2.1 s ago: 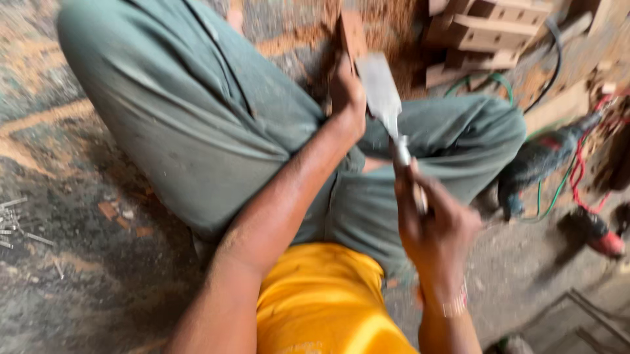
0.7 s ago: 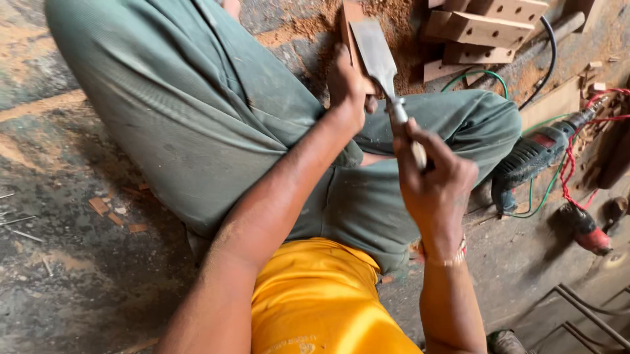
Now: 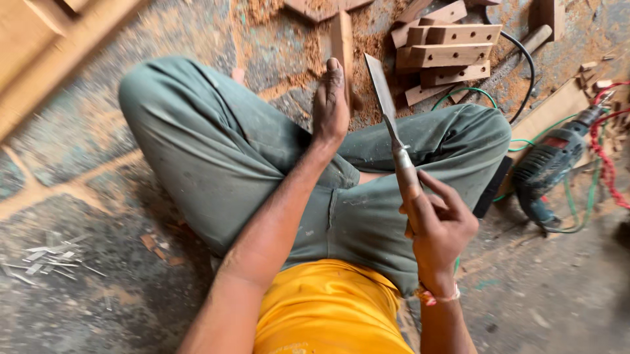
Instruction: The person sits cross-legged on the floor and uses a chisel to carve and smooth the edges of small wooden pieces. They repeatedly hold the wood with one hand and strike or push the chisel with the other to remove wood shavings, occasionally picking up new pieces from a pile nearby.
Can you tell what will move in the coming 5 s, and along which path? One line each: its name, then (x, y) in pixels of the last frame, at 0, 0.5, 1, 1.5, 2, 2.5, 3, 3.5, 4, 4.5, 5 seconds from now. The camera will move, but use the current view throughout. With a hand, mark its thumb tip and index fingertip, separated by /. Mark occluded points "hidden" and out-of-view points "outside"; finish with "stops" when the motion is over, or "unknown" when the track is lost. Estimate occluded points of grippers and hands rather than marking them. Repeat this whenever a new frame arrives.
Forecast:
wide chisel with wooden handle: (398, 146) (400, 142) (395, 143) (380, 166) (393, 168) (394, 165) (396, 171) (398, 172) (382, 183) (387, 180) (387, 168)
small wooden block with drilled holes: (342, 55) (341, 71) (328, 82) (337, 85) (365, 87) (361, 88) (360, 86) (361, 84) (342, 81) (341, 95) (344, 96)
left hand: (331, 65)/(351, 84) (317, 74)/(291, 64) (320, 87)/(330, 90) (326, 98)/(329, 97) (348, 95)/(369, 97) (349, 96)/(370, 96) (339, 89)/(361, 86) (341, 83)/(359, 81) (325, 70)/(346, 71) (326, 89)/(344, 88) (327, 94)/(352, 97)
right hand: (416, 188)/(420, 174) (411, 180)/(414, 166) (402, 183)/(408, 169) (388, 201)/(395, 188) (411, 209)/(420, 192) (411, 206)/(419, 189) (413, 212)/(421, 194) (414, 217)/(425, 195) (387, 232)/(403, 206) (403, 227)/(411, 209) (401, 213)/(405, 195)

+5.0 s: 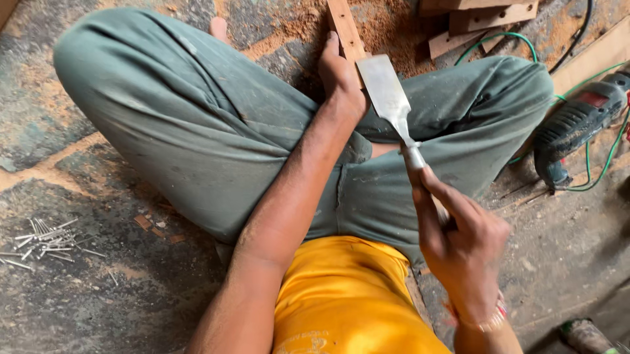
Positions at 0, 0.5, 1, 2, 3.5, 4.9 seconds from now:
wide chisel with wooden handle: (408, 141) (415, 145) (419, 142) (392, 88) (401, 65) (402, 121)
left hand: (328, 35)/(357, 38) (331, 31)/(361, 33) (334, 25)/(359, 24) (337, 36)/(358, 25) (335, 23)/(360, 22) (323, 25)/(315, 20)
right hand: (421, 192)/(428, 174) (430, 196)/(438, 176) (429, 183)/(438, 161) (405, 125)/(410, 110) (411, 98)/(420, 86) (415, 156)/(424, 148)

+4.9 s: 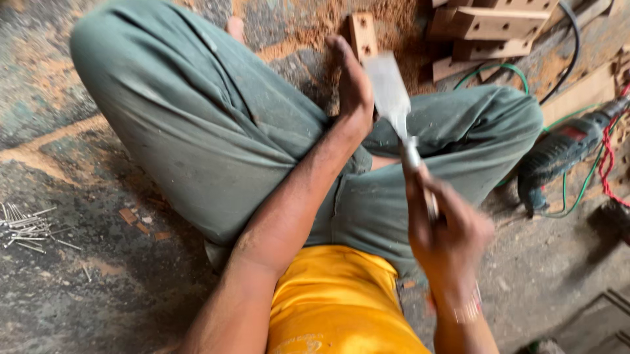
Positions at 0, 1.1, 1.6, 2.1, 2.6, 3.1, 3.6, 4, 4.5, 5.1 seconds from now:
wide chisel with wooden handle: (405, 138) (401, 120) (398, 111) (410, 137) (416, 162) (411, 155) (408, 152) (398, 83) (422, 93) (404, 102)
small wooden block with drilled holes: (364, 51) (366, 53) (366, 52) (367, 49) (364, 51) (364, 52) (364, 51) (362, 55) (352, 16) (363, 41)
left hand: (334, 37)/(324, 31) (330, 49)/(361, 41) (341, 39)/(356, 41) (335, 44)/(331, 40) (326, 43)/(325, 40) (326, 43)/(323, 36) (329, 36)/(321, 33) (328, 42)/(347, 44) (349, 25)/(364, 31) (362, 57)/(336, 45)
right hand: (414, 172)/(423, 166) (408, 151)/(415, 146) (410, 154)/(418, 149) (419, 188)/(429, 179) (427, 209)/(436, 198) (420, 205)/(428, 202) (410, 191)/(419, 182) (403, 126)/(412, 127) (429, 136)/(438, 122) (413, 145)/(417, 132)

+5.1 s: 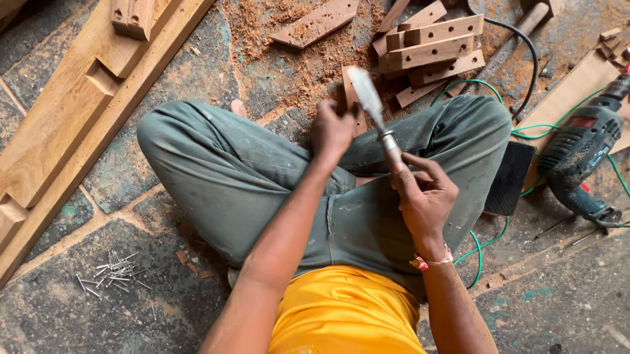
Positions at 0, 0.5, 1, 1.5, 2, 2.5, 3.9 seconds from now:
wide chisel with wooden handle: (383, 133) (387, 147) (383, 181) (391, 179) (384, 155) (363, 130) (423, 152)
small wooden block with drilled holes: (353, 99) (336, 105) (351, 106) (361, 105) (360, 104) (361, 107) (353, 73)
left hand: (354, 111)/(334, 108) (326, 102)/(348, 100) (339, 105)/(362, 102) (349, 106)/(364, 99) (351, 108)/(366, 100) (350, 108)/(364, 101) (335, 84)/(347, 69)
right hand: (402, 166)/(405, 155) (408, 185)/(412, 169) (401, 223)/(407, 214) (412, 217)/(417, 206) (403, 192)/(409, 186) (377, 165)/(384, 162) (385, 179)/(396, 174)

